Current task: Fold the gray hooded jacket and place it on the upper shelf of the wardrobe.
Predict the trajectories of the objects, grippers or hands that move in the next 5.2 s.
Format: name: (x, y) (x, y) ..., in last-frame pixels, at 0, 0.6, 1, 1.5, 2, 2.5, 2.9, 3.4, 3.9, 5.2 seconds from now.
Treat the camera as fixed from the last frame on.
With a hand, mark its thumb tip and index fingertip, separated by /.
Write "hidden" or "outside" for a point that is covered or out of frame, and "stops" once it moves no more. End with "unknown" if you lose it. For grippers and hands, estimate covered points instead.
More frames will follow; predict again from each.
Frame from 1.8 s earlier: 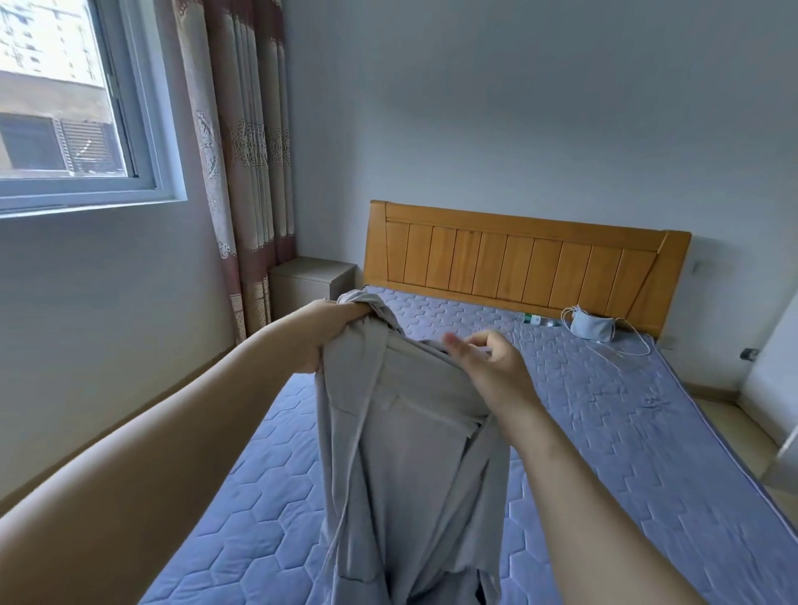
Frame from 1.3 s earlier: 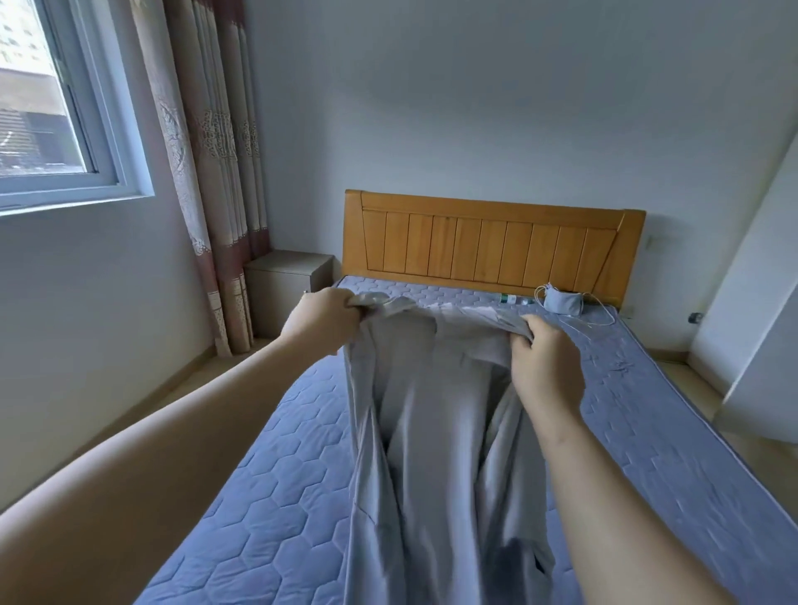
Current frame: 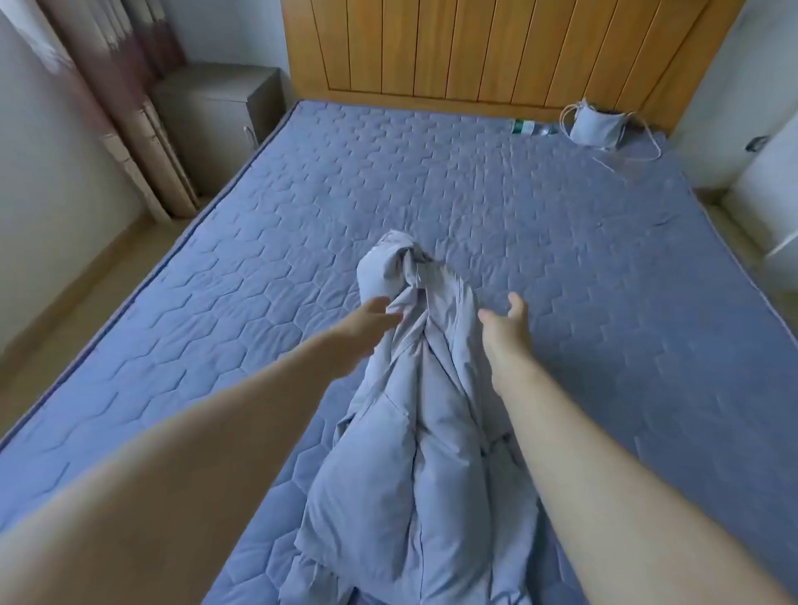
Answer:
gray hooded jacket: (421, 430) (420, 440) (398, 438) (420, 453) (430, 445) (420, 427) (413, 425) (384, 441) (385, 457) (397, 466)
left hand: (396, 317)/(390, 303) (328, 490)/(318, 487) (222, 492)/(223, 503) (398, 529)/(399, 494) (347, 516)/(341, 512) (227, 381)/(231, 370) (305, 440)/(296, 443) (292, 475)/(292, 451) (293, 529)/(293, 533) (356, 511)/(356, 524)
right hand: (482, 307)/(509, 291) (411, 531)/(412, 522) (393, 509)/(402, 507) (441, 553)/(430, 530) (362, 538)/(390, 495) (349, 518)/(350, 520) (371, 522)/(377, 497) (277, 545)/(272, 556) (413, 527)/(403, 516) (480, 563)/(475, 562)

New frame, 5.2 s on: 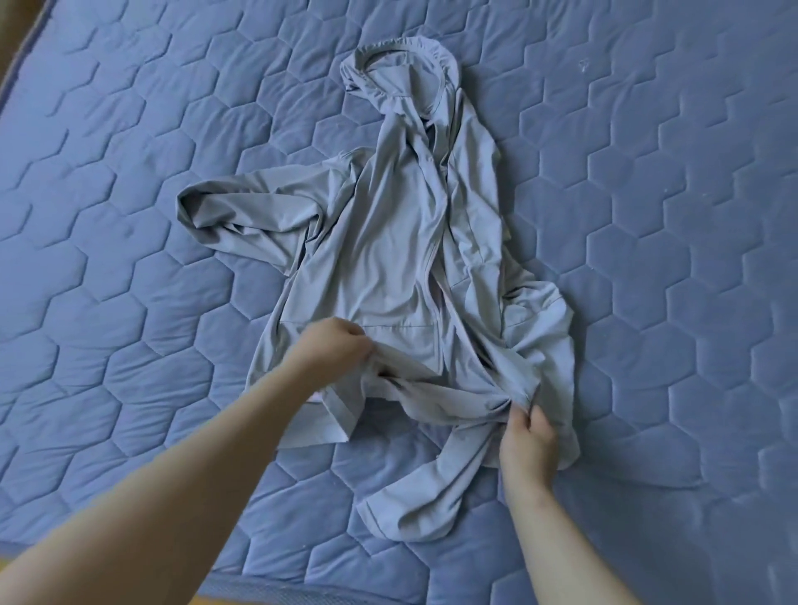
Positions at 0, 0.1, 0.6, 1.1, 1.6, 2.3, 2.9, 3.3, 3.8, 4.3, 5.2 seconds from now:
gray hooded jacket: (418, 287) (420, 288) (420, 289) (414, 298) (400, 312) (416, 306) (431, 303) (417, 300) (415, 295) (437, 293) (437, 292)
left hand: (362, 342)/(363, 357) (368, 322)/(366, 340) (393, 387)/(384, 377) (261, 449)/(280, 420) (347, 400)/(345, 387) (439, 270)/(437, 306) (457, 180)/(431, 179) (432, 149)/(426, 158) (499, 281)/(494, 252) (473, 265)/(459, 265) (483, 300)/(474, 301)
right hand: (523, 397)/(512, 394) (519, 408)/(507, 414) (441, 439)/(440, 428) (415, 448)/(409, 450) (478, 419)/(493, 384) (512, 332)/(501, 318) (465, 344)/(458, 328) (513, 324)/(537, 291) (517, 376)/(521, 383) (594, 306)/(584, 319) (571, 378)/(599, 356)

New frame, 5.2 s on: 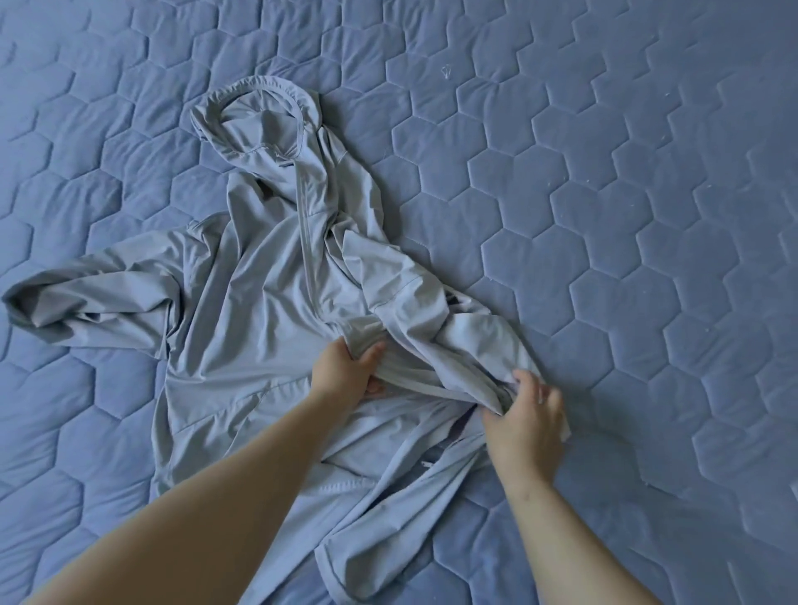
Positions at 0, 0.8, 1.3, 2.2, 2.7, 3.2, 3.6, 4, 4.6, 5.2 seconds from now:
gray hooded jacket: (327, 343) (334, 328) (336, 328) (376, 376) (386, 382) (379, 385) (368, 383) (360, 386) (333, 400) (340, 406)
left hand: (378, 341)/(373, 342) (361, 337)/(343, 358) (392, 482)/(426, 452) (460, 584)/(454, 586) (429, 392)/(411, 393) (371, 370)/(373, 353) (309, 463)/(294, 477) (217, 574)/(177, 531) outside (199, 524)/(192, 488)
right hand: (487, 406)/(512, 375) (566, 338)/(563, 319) (524, 423)/(544, 387) (653, 586)/(649, 592) (570, 552)/(597, 536) (450, 585)/(455, 600) (344, 568)/(352, 521) (371, 570)/(370, 600) outside (330, 509)/(344, 510)

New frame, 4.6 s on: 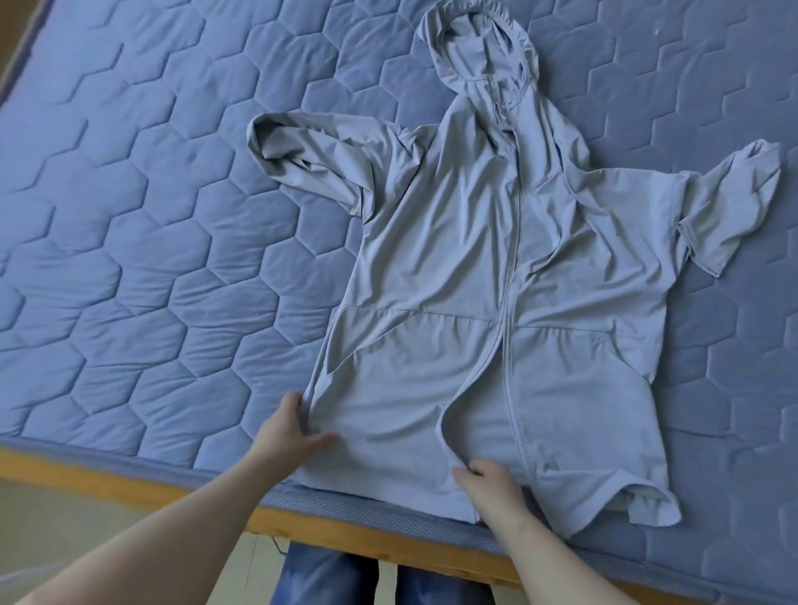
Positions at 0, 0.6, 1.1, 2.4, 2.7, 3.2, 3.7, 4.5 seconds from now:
gray hooded jacket: (505, 287) (503, 295) (507, 290) (511, 266) (502, 253) (456, 211) (456, 199) (527, 259)
left hand: (334, 429)/(312, 416) (378, 350)/(368, 324) (544, 259)/(549, 225) (330, 168)/(310, 200) (299, 124)/(290, 132) (52, 89)/(63, 57) (108, 71)/(112, 67) (539, 175)/(548, 179)
right hand: (453, 467)/(469, 481) (469, 375)/(478, 379) (666, 273)/(666, 284) (447, 227)/(447, 214) (425, 243)/(436, 229) (360, 203)/(376, 189) (373, 199)/(388, 187) (623, 213)/(653, 208)

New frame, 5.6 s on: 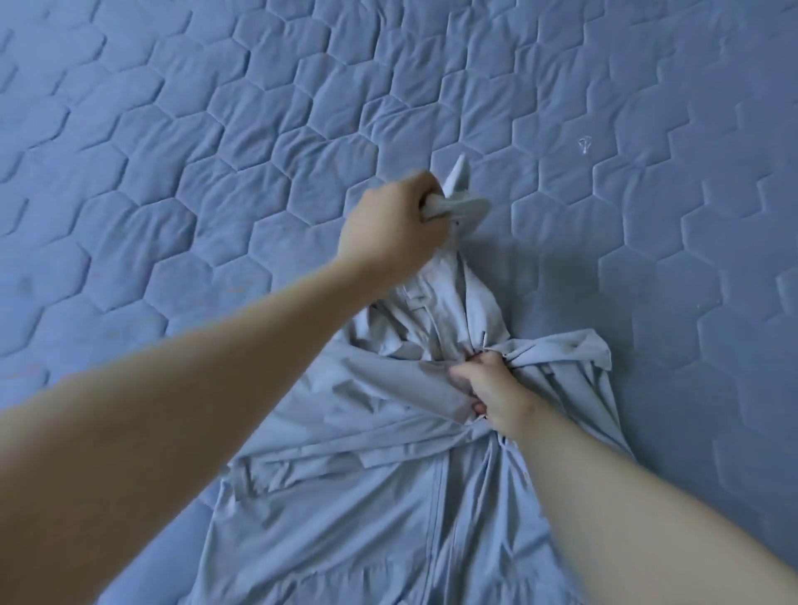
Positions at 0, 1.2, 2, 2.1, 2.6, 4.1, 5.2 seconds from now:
gray hooded jacket: (418, 455) outside (403, 584) (403, 563) (415, 584) (427, 427) (583, 495)
left hand: (428, 204)/(430, 196) outside outside outside outside (333, 362)/(311, 303) (553, 413)/(535, 366)
right hand: (442, 373)/(455, 367) outside outside outside outside (581, 500)/(574, 527) outside/(763, 456)

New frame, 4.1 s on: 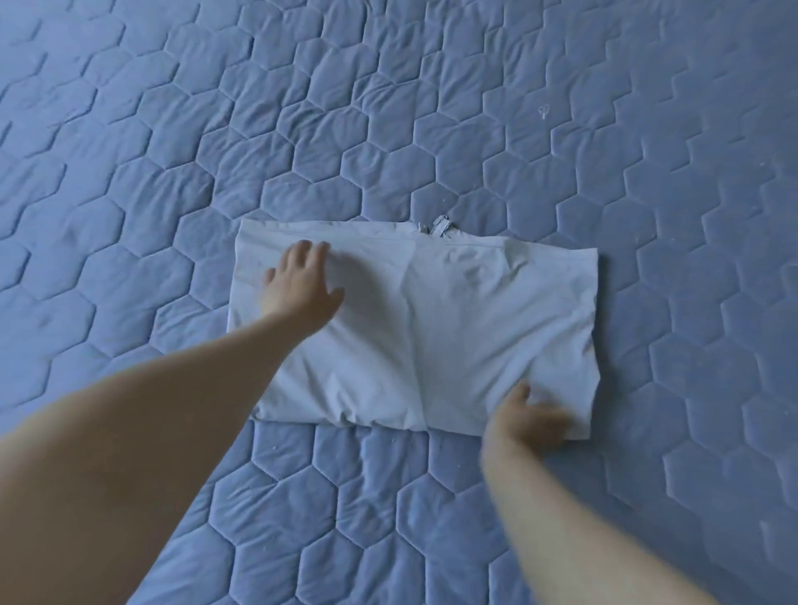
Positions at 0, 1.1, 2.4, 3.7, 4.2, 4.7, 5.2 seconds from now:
gray hooded jacket: (418, 331) (515, 302) (463, 540) hidden hidden hidden hidden
left hand: (340, 284)/(320, 237) (488, 234)/(480, 213) (450, 525)/(443, 522) unknown
right hand: (538, 375)/(537, 407) (663, 285)/(628, 270) (500, 530)/(490, 526) unknown

